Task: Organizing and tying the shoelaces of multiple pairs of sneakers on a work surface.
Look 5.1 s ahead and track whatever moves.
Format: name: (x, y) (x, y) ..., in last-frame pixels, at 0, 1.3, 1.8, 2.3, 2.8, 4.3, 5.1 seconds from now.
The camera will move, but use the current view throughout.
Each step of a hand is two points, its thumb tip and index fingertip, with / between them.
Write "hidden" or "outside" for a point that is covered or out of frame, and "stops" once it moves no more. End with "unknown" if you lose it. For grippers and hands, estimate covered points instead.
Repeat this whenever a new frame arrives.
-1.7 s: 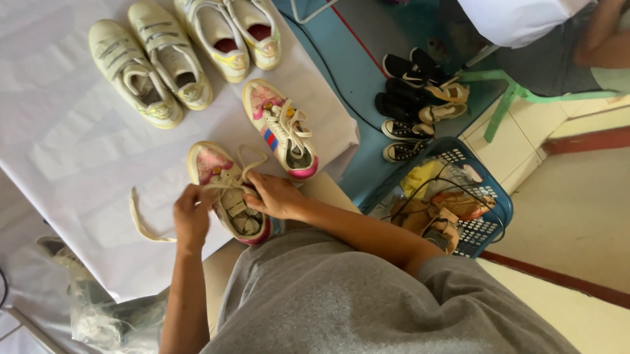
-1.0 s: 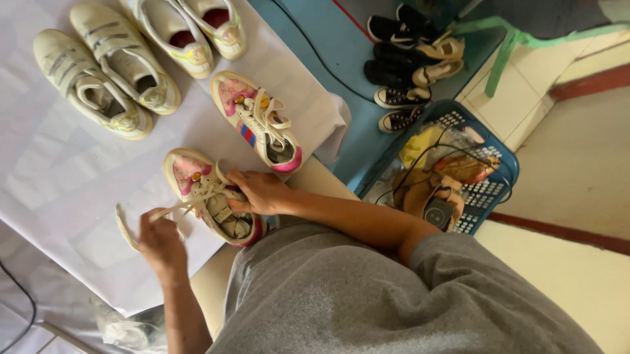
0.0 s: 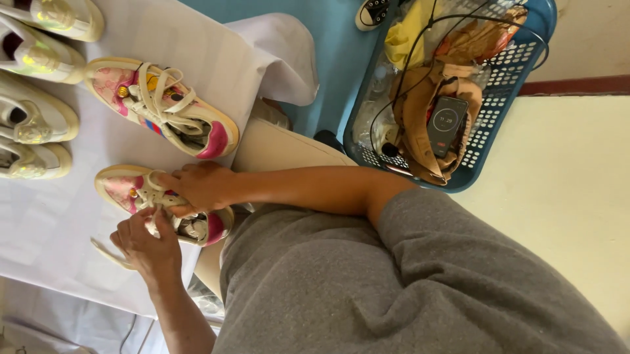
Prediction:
cream and pink sneaker: (163, 204) (154, 205) (145, 210) (132, 222) (131, 223) (143, 220) (150, 213)
cream shoelace: (150, 211) (137, 218) (95, 257) (92, 270) (89, 274) (93, 262) (98, 264)
left hand: (157, 212)/(154, 213) (131, 229)/(131, 231) (109, 275)/(80, 279) (151, 240)/(133, 234) (153, 241)/(134, 233) (162, 232)/(138, 226) (152, 211)/(149, 210)
right hand: (170, 216)/(155, 180) (173, 214)/(162, 184) (167, 207)/(148, 190) (148, 216)/(142, 210) (149, 221)/(140, 215) (111, 198)/(127, 193) (148, 210)/(138, 203)

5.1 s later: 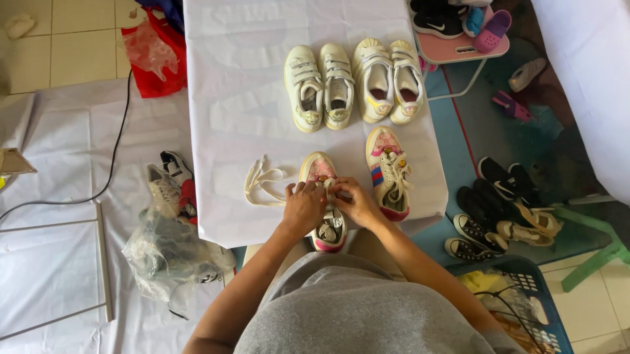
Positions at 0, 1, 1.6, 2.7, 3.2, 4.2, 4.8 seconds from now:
cream shoelace: (281, 189) (323, 182) (328, 185) (320, 188) (320, 183) (300, 191) (302, 188)
left hand: (325, 202)/(322, 199) (326, 186)/(330, 184) (322, 200)/(321, 187) (313, 191)/(312, 188) (326, 199)/(322, 190) (281, 197)/(284, 196) (271, 199)/(265, 186)
right hand: (331, 201)/(331, 193) (350, 189)/(353, 178) (359, 183)/(358, 175) (331, 210)/(339, 193) (329, 211)/(345, 194) (332, 202)/(331, 196) (358, 192)/(355, 185)

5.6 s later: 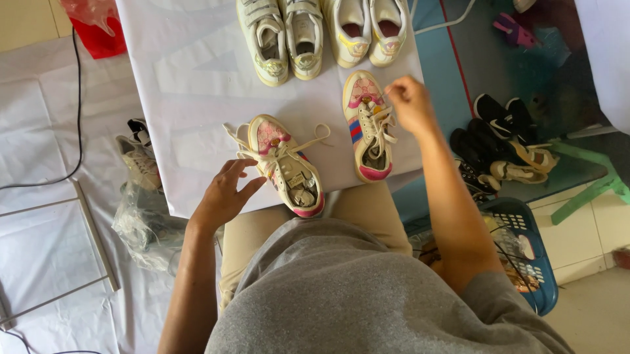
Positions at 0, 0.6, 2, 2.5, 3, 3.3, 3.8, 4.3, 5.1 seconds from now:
small yellow shoe charm: (378, 108) (375, 111) (326, 159) (326, 158) (327, 157) hidden hidden hidden hidden
left hand: (259, 178)/(256, 163) (265, 180)/(261, 165) (310, 175)/(312, 172) (327, 181)/(328, 177) (318, 166)/(312, 148) (308, 152)/(304, 133) (288, 139)/(286, 124) (291, 158)/(288, 141) (291, 194)/(278, 181)
right hand: (388, 91)/(386, 90) (379, 103)/(385, 94) (340, 143)/(336, 141) (322, 154)/(314, 163) (327, 141)/(316, 145) (352, 60)/(347, 69) outside (320, 50)/(306, 47) (317, 187)/(301, 180)

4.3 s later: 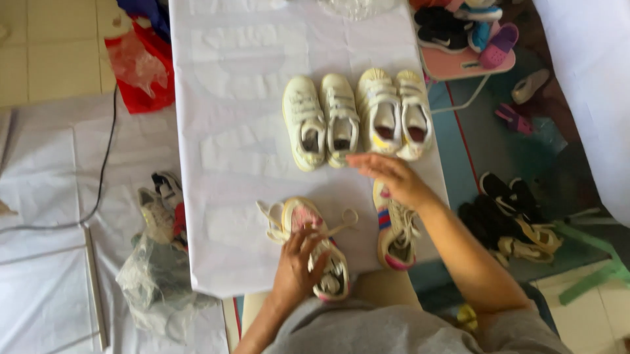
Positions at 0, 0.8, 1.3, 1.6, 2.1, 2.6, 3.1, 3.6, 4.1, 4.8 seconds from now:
cream and pink sneaker: (317, 248) (315, 256) (321, 260) (322, 257) (320, 253) (322, 257) (326, 265) (333, 263) (330, 261) (325, 258)
cream shoelace: (290, 228) (290, 228) (290, 228) (303, 227) (267, 220) (265, 239) (268, 247) (302, 249) (314, 243) (336, 251)
left hand: (327, 252)/(325, 236) (319, 283)/(309, 270) (315, 281)/(313, 275) (317, 248)/(315, 237) (227, 223)/(224, 222) (302, 240)/(301, 230) (320, 243)/(318, 239) (346, 257)/(346, 254) (336, 245)/(331, 237) (327, 245)/(334, 235)
right hand: (366, 166)/(350, 157) (346, 279)/(332, 271) (349, 281)/(340, 271) (336, 269)/(338, 249) (342, 267)/(339, 246) (340, 269)/(336, 248) (343, 276)/(344, 252) (341, 276)/(341, 235) (361, 235)/(350, 242) (351, 264)/(354, 248)

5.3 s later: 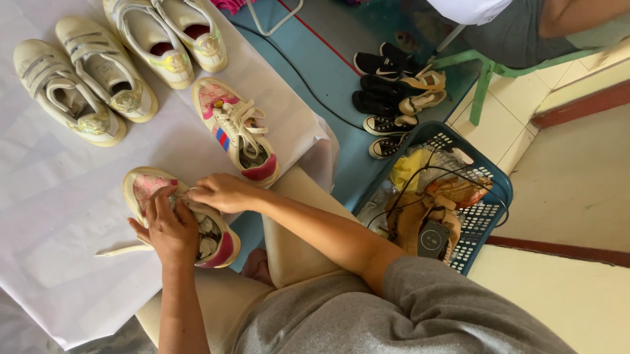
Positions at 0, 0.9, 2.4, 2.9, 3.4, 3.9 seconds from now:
cream and pink sneaker: (182, 217) (184, 218) (184, 218) (168, 223) (149, 238) (149, 238)
cream shoelace: (181, 200) (186, 184) (204, 182) (228, 169) (170, 257) (199, 241)
left hand: (177, 203)/(177, 190) (177, 202)/(179, 197) (172, 207)/(174, 196) (164, 217)/(162, 200) (186, 273)/(159, 239) (207, 251)/(203, 246)
right hand: (194, 195)/(200, 200) (188, 202)/(188, 194) (202, 154)/(200, 167) (231, 133)/(228, 138) (164, 248)/(162, 253) (193, 233)/(185, 234)

